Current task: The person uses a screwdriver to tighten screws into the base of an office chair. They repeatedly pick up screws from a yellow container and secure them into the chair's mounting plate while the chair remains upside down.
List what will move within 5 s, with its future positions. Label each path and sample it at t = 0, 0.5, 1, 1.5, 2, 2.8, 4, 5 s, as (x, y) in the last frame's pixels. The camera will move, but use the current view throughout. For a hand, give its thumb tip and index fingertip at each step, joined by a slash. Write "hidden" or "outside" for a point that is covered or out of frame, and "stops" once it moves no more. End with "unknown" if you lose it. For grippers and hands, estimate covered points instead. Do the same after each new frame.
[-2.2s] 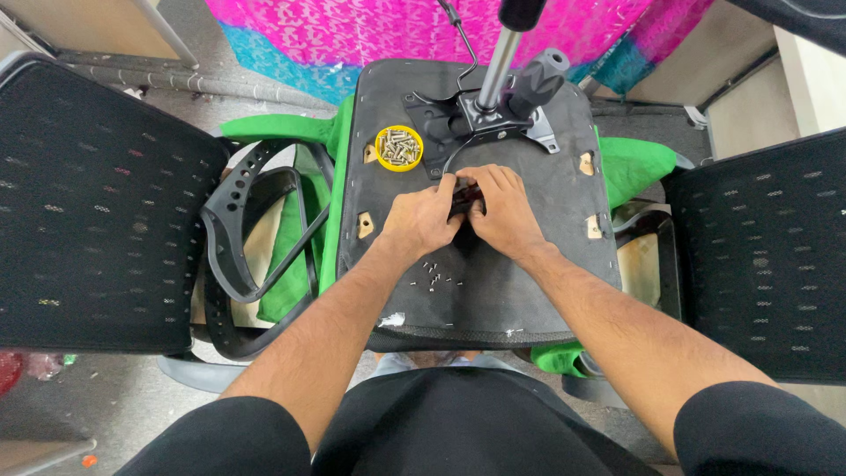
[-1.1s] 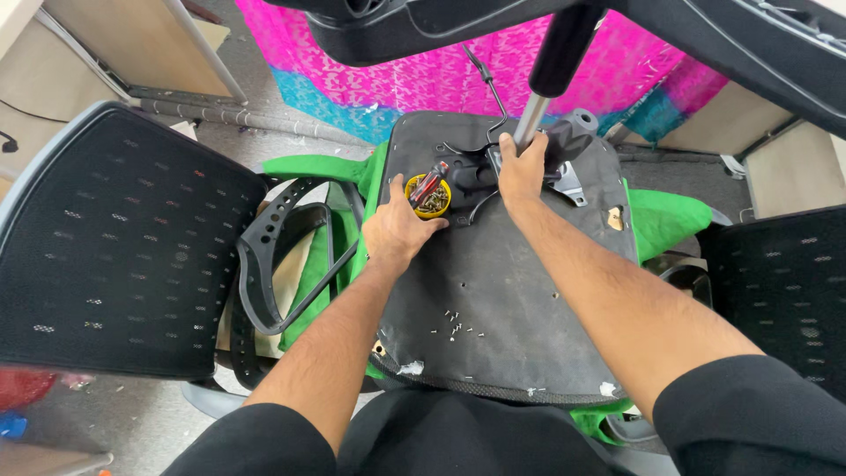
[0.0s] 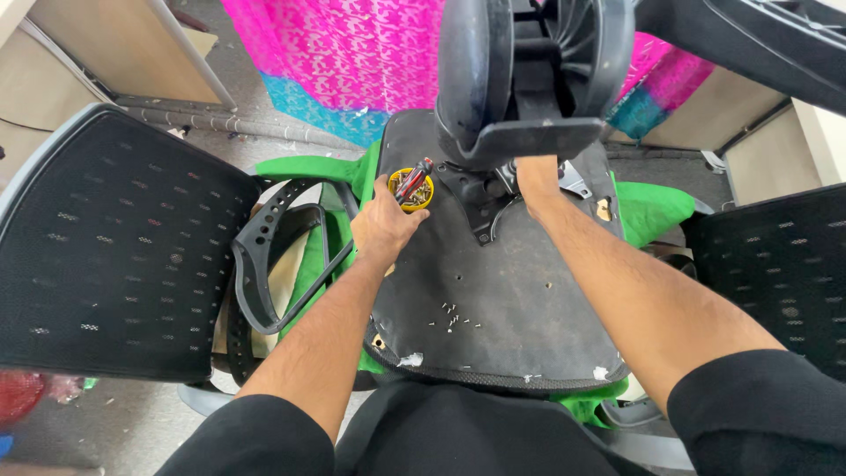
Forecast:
red and black screwdriver: (411, 184) (400, 194) (410, 201) (465, 218) (476, 222) (476, 225) (462, 233) (462, 234)
wheeled chair base with gas cylinder and mounting plate: (555, 106) (556, 111) (569, 113) (580, 139) (570, 148) (550, 134) stops
left hand: (427, 214)/(382, 175) (411, 225)/(376, 192) (398, 224)/(396, 204) (455, 235)/(455, 219) (467, 237)/(459, 233) (468, 246)/(461, 242) (459, 248)/(447, 248) (458, 249)/(445, 250)
right hand: (511, 141)/(519, 143) (519, 143)/(534, 136) (521, 165)/(535, 152) (532, 191)/(535, 174) (524, 200)/(522, 185) (515, 188)/(516, 161) (561, 275)/(563, 258) (565, 274)/(565, 257)

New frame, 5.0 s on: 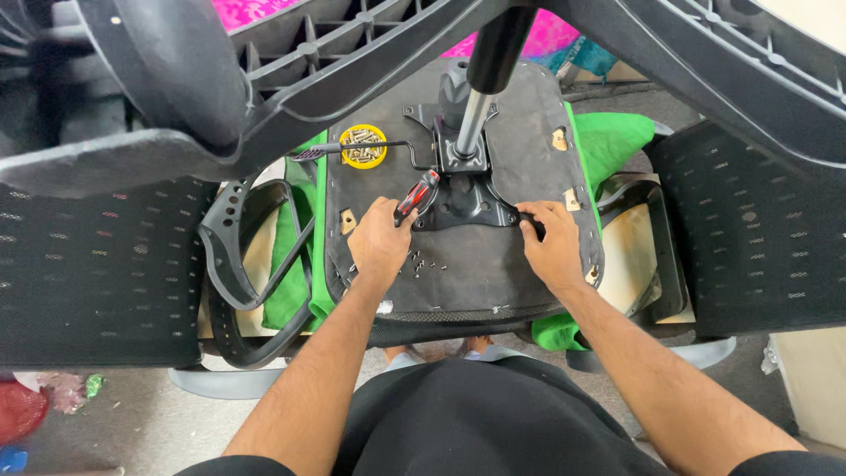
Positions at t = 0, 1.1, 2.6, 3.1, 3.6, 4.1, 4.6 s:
red and black screwdriver: (415, 197) (417, 197) (474, 201) (482, 204) (492, 204) (499, 202) (495, 213)
yellow container of screws: (364, 147) (364, 147) (364, 147) (367, 153) (394, 196) (394, 203) (394, 203)
left hand: (413, 212)/(402, 215) (417, 213)/(406, 213) (405, 198)/(407, 179) (373, 183)/(378, 162) (409, 216)/(407, 212) (398, 211)/(399, 201) (415, 200)/(415, 195)
right hand: (523, 223)/(520, 206) (509, 231)/(517, 206) (498, 198)/(490, 197) (509, 196)/(499, 201) (522, 192)/(508, 198) (535, 189)/(517, 196) (551, 180)/(523, 202)

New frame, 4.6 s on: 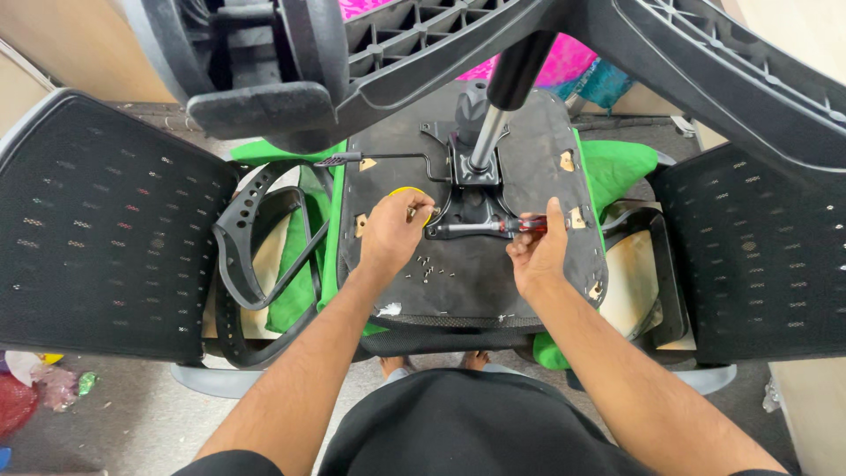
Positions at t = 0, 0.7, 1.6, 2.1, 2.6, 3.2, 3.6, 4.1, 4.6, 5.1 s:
red and black screwdriver: (502, 227) (486, 222) (459, 220) (450, 229) (443, 233) (448, 229) (449, 200) stops
small silver screw: (434, 209) (445, 214) (434, 229) (430, 239) (428, 238) (427, 238) stops
left hand: (428, 209)/(428, 204) (439, 219)/(443, 215) (396, 229)/(391, 219) (398, 222)/(409, 209) (400, 226)/(408, 220) (420, 250)/(416, 232) (434, 247)/(421, 234) (430, 242)/(423, 233) stops
right hand: (557, 199)/(530, 218) (451, 222)/(454, 214) (438, 230)/(445, 222) (434, 240)/(440, 229) (429, 242)/(437, 231) (426, 236)/(442, 222) (448, 220)/(447, 178) (445, 210)/(456, 163) (442, 211)/(451, 168) (438, 212)/(448, 168)

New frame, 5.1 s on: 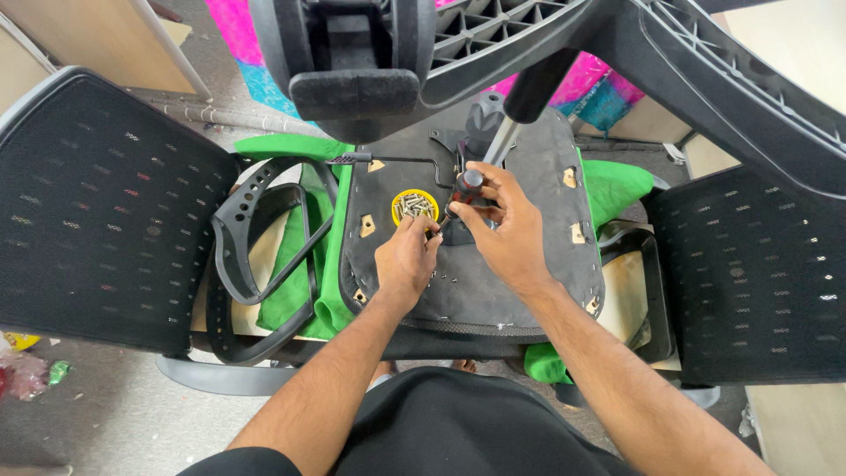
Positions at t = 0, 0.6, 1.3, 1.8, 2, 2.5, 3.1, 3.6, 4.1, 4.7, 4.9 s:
red and black screwdriver: (463, 193) (469, 193) (460, 185) (462, 180) (456, 180) (447, 183) (455, 181) (454, 183) (444, 186) stops
right hand: (455, 209)/(469, 166) (451, 204)/(469, 164) (460, 196)/(465, 156) (453, 196)/(470, 156) (455, 197)/(463, 152) (442, 197)/(452, 165) (445, 195)/(461, 167) (453, 201)/(461, 168) (444, 201)/(445, 168) (438, 199)/(449, 168) (453, 198)/(451, 167)

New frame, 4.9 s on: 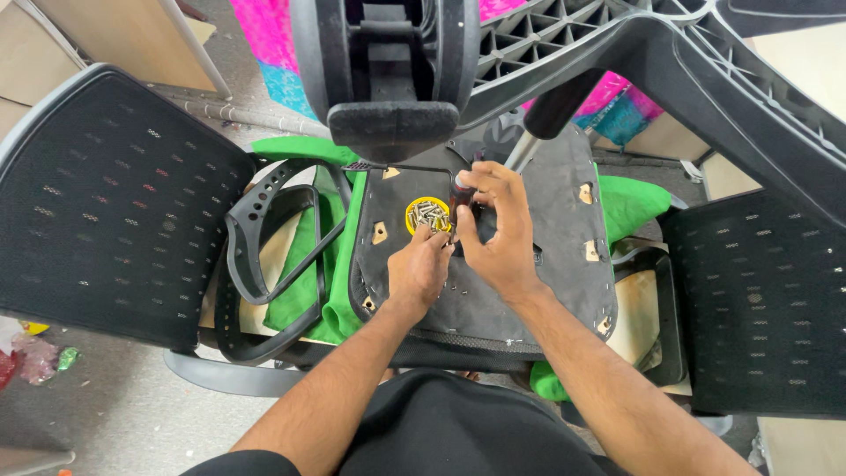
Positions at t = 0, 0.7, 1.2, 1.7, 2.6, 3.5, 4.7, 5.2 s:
left hand: (450, 249)/(449, 241) (450, 248)/(449, 242) (440, 238)/(444, 223) (457, 220)/(456, 190) (466, 212)/(446, 185) (468, 215)/(445, 189) (467, 215)/(451, 192) (478, 231)/(461, 194)
right hand: (467, 210)/(467, 180) (450, 213)/(463, 181) (454, 208)/(468, 179) (456, 206)/(475, 179) (464, 206)/(477, 179) (474, 213)/(471, 188) (478, 212)/(474, 185) (475, 212)/(482, 189)

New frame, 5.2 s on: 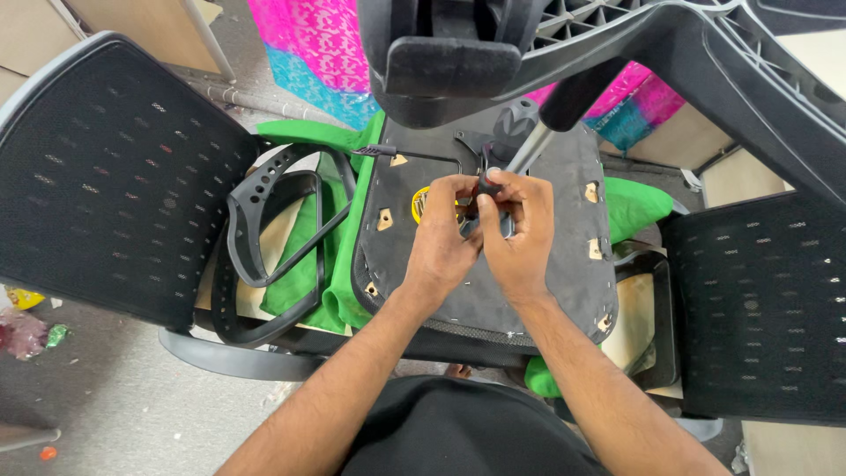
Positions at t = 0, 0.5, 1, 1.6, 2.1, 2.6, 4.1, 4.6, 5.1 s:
left hand: (487, 220)/(472, 182) (475, 204)/(473, 173) (470, 210)/(470, 180) (467, 212)/(461, 176) (471, 211)/(459, 174) (471, 212)/(461, 176) (480, 229)/(468, 189) (473, 216)/(464, 193) (470, 211)/(463, 183)
right hand: (486, 201)/(494, 178) (485, 204)/(496, 175) (482, 206)/(486, 172) (481, 206)/(490, 176) (484, 204)/(489, 176) (487, 206)/(484, 181) (470, 208)/(493, 184) (472, 206)/(489, 183) (477, 203)/(489, 179)

